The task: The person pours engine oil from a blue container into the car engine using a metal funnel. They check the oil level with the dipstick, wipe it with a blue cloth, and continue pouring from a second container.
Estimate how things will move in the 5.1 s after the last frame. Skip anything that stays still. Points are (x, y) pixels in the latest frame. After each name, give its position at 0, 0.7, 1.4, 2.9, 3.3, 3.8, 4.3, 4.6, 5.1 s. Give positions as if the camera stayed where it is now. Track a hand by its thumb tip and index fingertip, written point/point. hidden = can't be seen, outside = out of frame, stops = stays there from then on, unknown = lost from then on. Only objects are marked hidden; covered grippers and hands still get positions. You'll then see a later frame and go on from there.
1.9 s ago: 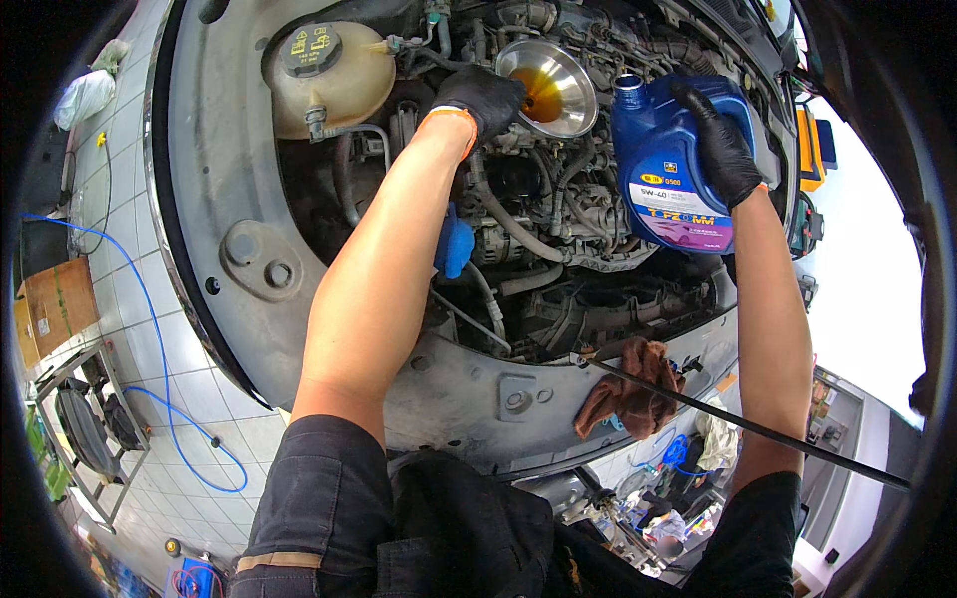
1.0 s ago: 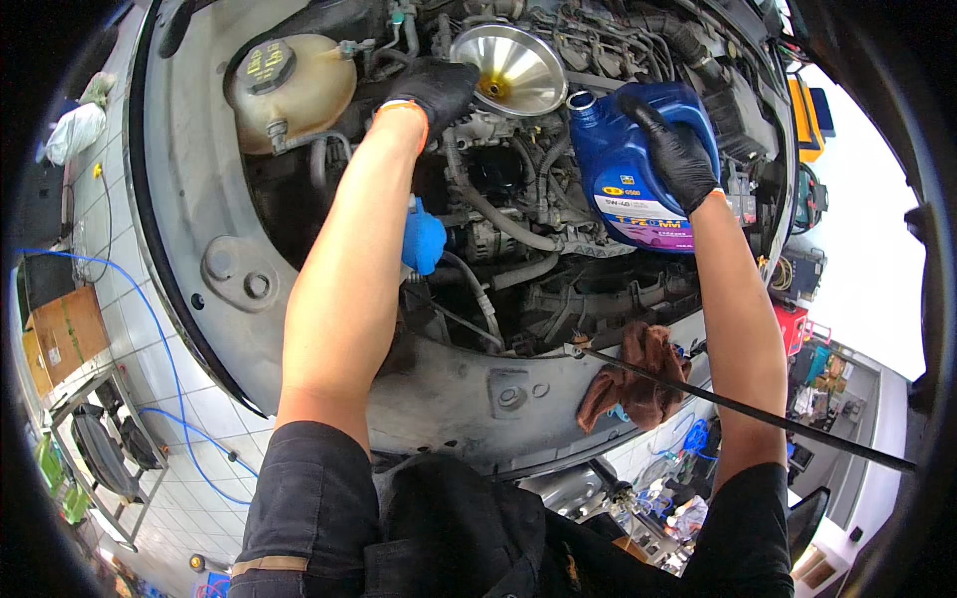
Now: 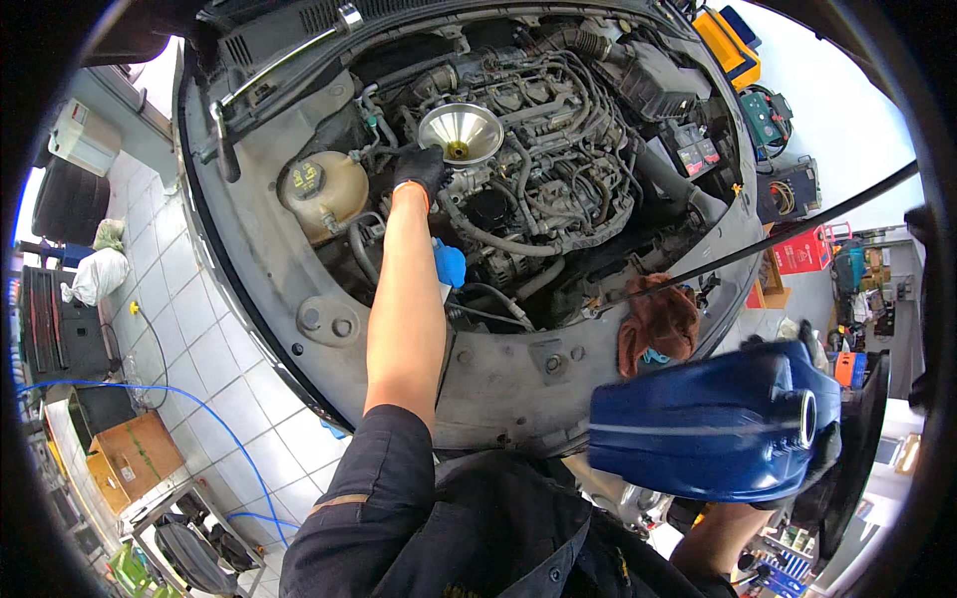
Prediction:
blue engine oil jug: (710, 426) (538, 218) (528, 213) (479, 217) (232, 525) (208, 527) (179, 531) (163, 517) (141, 481)
metal funnel: (459, 135) (457, 130) (457, 119) outside hidden (148, 597) (136, 591) (122, 570) (106, 518)
left hand: (440, 152)/(432, 155) (437, 156)/(430, 155) (426, 131)/(429, 150) (127, 566)/(118, 469) unknown
right hand: (835, 426)/(817, 356) (554, 191)/(550, 162) (519, 143)/(518, 158) (555, 117)/(461, 83) (160, 584)/(143, 525) (152, 539)/(151, 521) (134, 544)/(132, 526) (123, 521)/(125, 515) (110, 473)/(116, 472)

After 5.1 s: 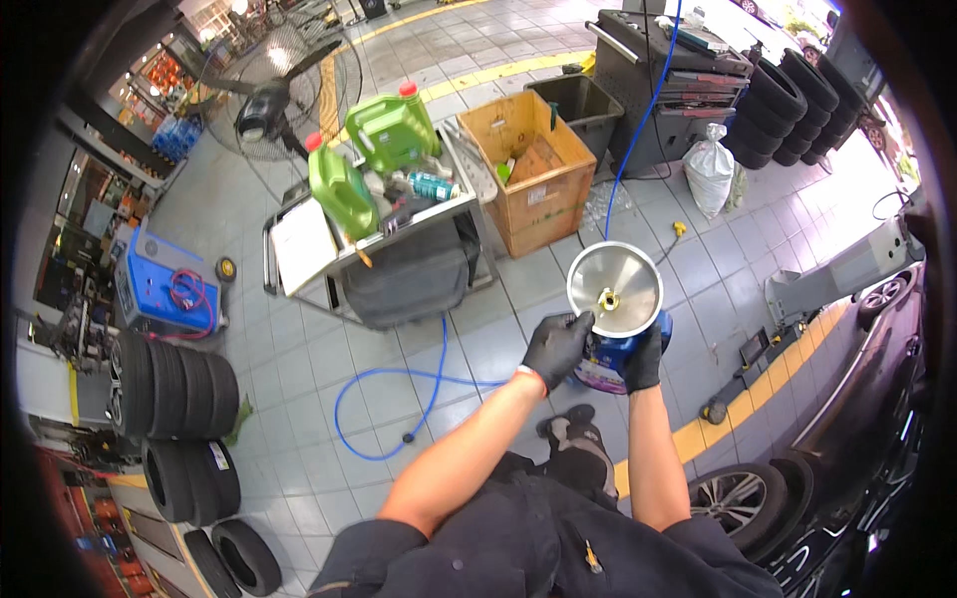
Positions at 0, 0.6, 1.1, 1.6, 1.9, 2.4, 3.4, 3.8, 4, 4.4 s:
blue engine oil jug: (616, 356) (622, 235) (723, 118) (683, 25) (653, 13) stops
metal funnel: (615, 290) (631, 142) (735, 64) outside outside outside stops
left hand: (593, 313)/(593, 339) (603, 137)/(599, 160) (712, 45)/(711, 59) outside outside outside outside (718, 37)/(716, 33) (703, 67)/(700, 66) (638, 161)/(637, 160)
right hand: (653, 314)/(634, 300) (667, 200)/(652, 190) (749, 92)/(742, 91) (702, 10)/(694, 10) outside/(663, 1) outside/(645, 0) (709, 14)/(698, 13) (769, 69)/(748, 60) (759, 73)/(738, 63) (706, 77)/(698, 84)

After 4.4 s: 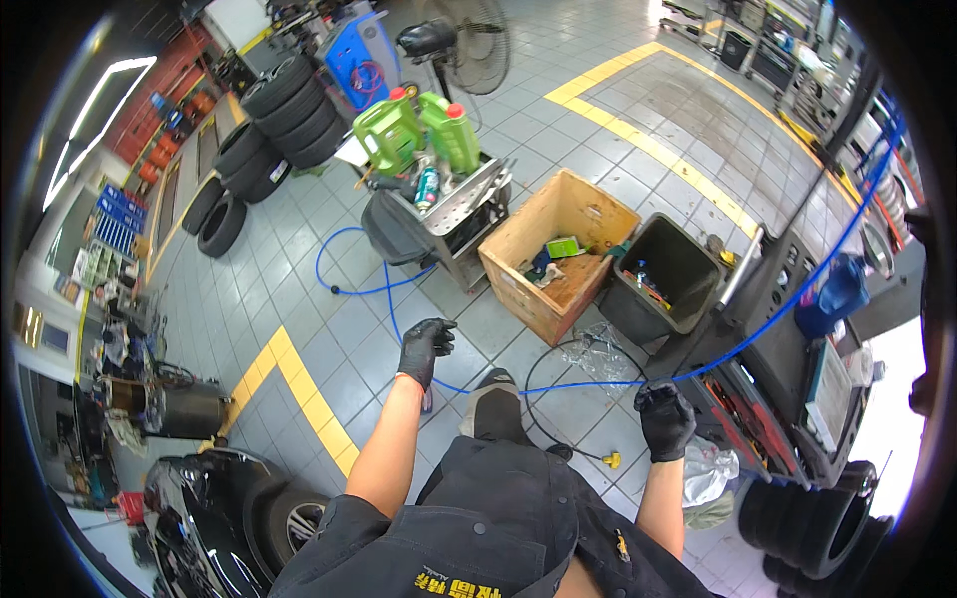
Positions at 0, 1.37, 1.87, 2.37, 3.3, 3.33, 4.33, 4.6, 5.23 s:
blue cloth: hidden hidden hidden hidden (429, 128) (429, 128) (431, 115) (407, 81) (376, 60)
left hand: (440, 322)/(453, 325) (332, 115)/(337, 114) (356, 90)/(360, 91) (385, 73)/(393, 74) (409, 112)/(413, 112) (415, 115)/(420, 115) (424, 107)/(433, 108) (403, 69)/(405, 70) (362, 42)/(365, 44)
right hand: (685, 399)/(661, 389) (544, 295)/(545, 296) (526, 331)/(522, 339) (505, 367)/(498, 370) (509, 335)/(507, 341) (503, 341)/(501, 346) (464, 354)/(464, 360) (507, 332)/(504, 335) (442, 127)/(439, 128)

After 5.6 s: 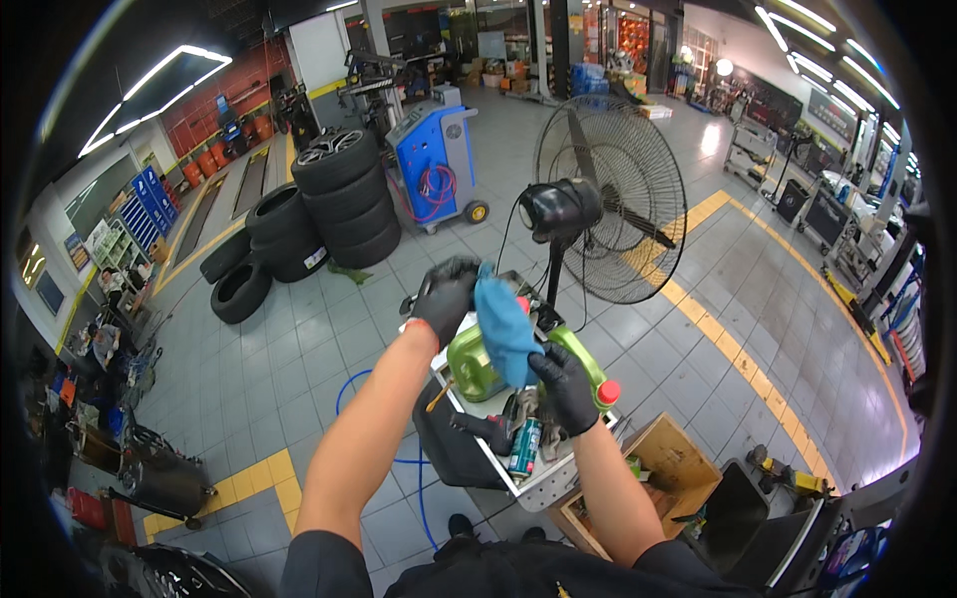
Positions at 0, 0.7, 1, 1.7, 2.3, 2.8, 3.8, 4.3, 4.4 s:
blue cloth: (505, 326) (473, 388) (402, 421) (235, 475) (187, 485) (163, 537) (245, 576) (218, 456) (219, 456)
left hand: (479, 273)/(491, 269) (447, 393)/(458, 381) (388, 434)/(384, 394) (232, 472)/(241, 467) (188, 487)/(186, 474) (162, 537)/(168, 537) (250, 576)/(254, 578) (214, 453)/(225, 452) (214, 453)/(223, 452)
right hand: (530, 355)/(525, 349) (497, 370)/(489, 369) (427, 417)/(426, 412) (228, 464)/(232, 465) (189, 482)/(190, 482) (162, 536)/(163, 537) outside (295, 521)/(308, 519) (316, 496)/(333, 492)

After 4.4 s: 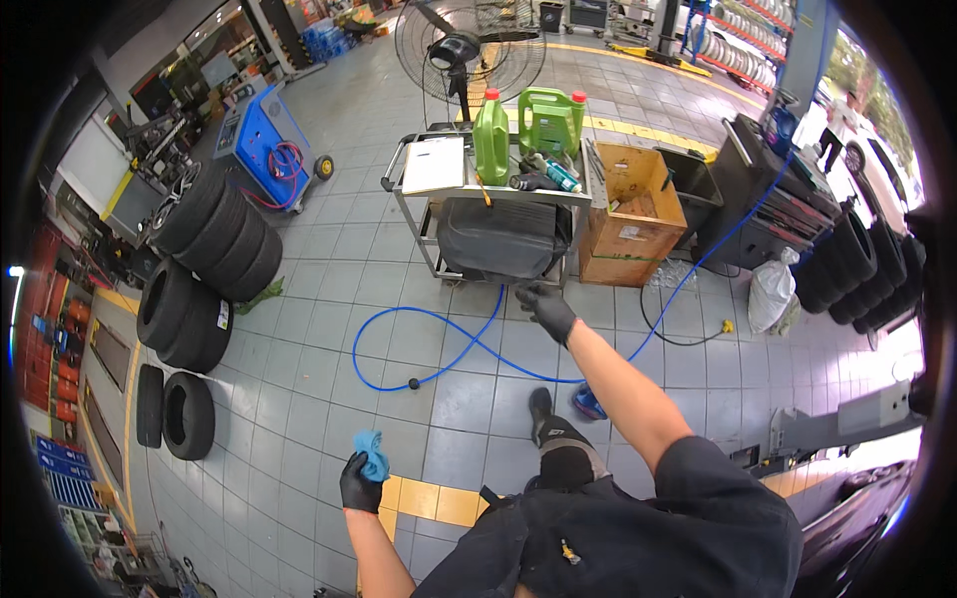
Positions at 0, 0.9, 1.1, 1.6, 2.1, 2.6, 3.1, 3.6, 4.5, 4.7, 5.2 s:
blue cloth: (371, 454) (403, 298) (443, 255) (372, 264) (437, 381) (530, 531) (632, 463) (667, 548) outside outside hidden
oil dipstick with orange handle: (480, 182) (471, 170) (433, 175) (350, 260) (391, 372) (524, 543) outside outside outside outside outside
left hand: (363, 457)/(370, 444) (397, 296)/(401, 291) (429, 254)/(436, 252) (362, 259)/(376, 249) (435, 374)/(449, 369) (544, 518)/(541, 526) (656, 448)/(639, 457) (692, 535)/(679, 543) outside unknown
right hand: (517, 293)/(516, 289) (494, 240)/(490, 245) (477, 242)/(473, 251) (383, 300)/(385, 305) (417, 471)/(415, 475) (463, 587)/(459, 582) outside outside outside outside outside

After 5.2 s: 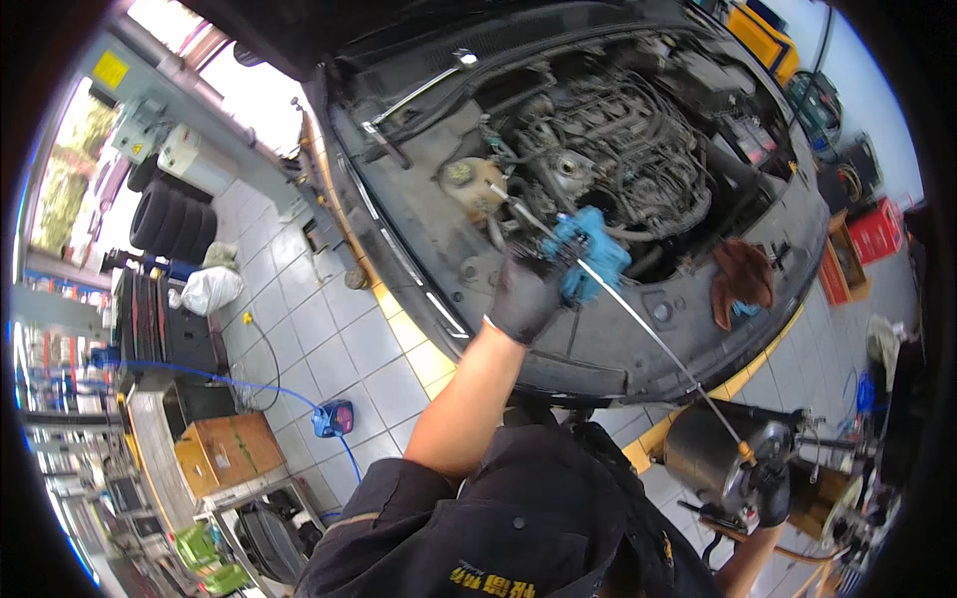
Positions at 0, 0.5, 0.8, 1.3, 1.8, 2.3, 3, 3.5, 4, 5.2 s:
blue cloth: (589, 251) (594, 224) (643, 245) (629, 238) (624, 239) (631, 292) (495, 265) (490, 266) (487, 257) (329, 490)
oil dipstick with orange handle: (636, 317) (713, 318) (697, 315) (681, 296) (674, 290) (594, 198) (568, 208) (580, 197) (596, 183) (421, 436)
left hand: (579, 247)/(583, 238) (586, 201)/(598, 206) (620, 217)/(650, 223) (614, 218)/(630, 221) (608, 221)/(625, 223) (610, 270)/(617, 267) (484, 256)/(482, 259) (485, 254)/(481, 255) (490, 251)/(484, 250) (315, 494)/(321, 474)
right hand: (758, 474)/(758, 469) (810, 497)/(812, 493) (789, 458)/(793, 444) (771, 427)/(781, 412) (751, 383)/(757, 370) (616, 211)/(618, 203) (572, 211)/(575, 214) (571, 200)/(574, 202) (601, 184)/(605, 188) (740, 391)/(755, 363)

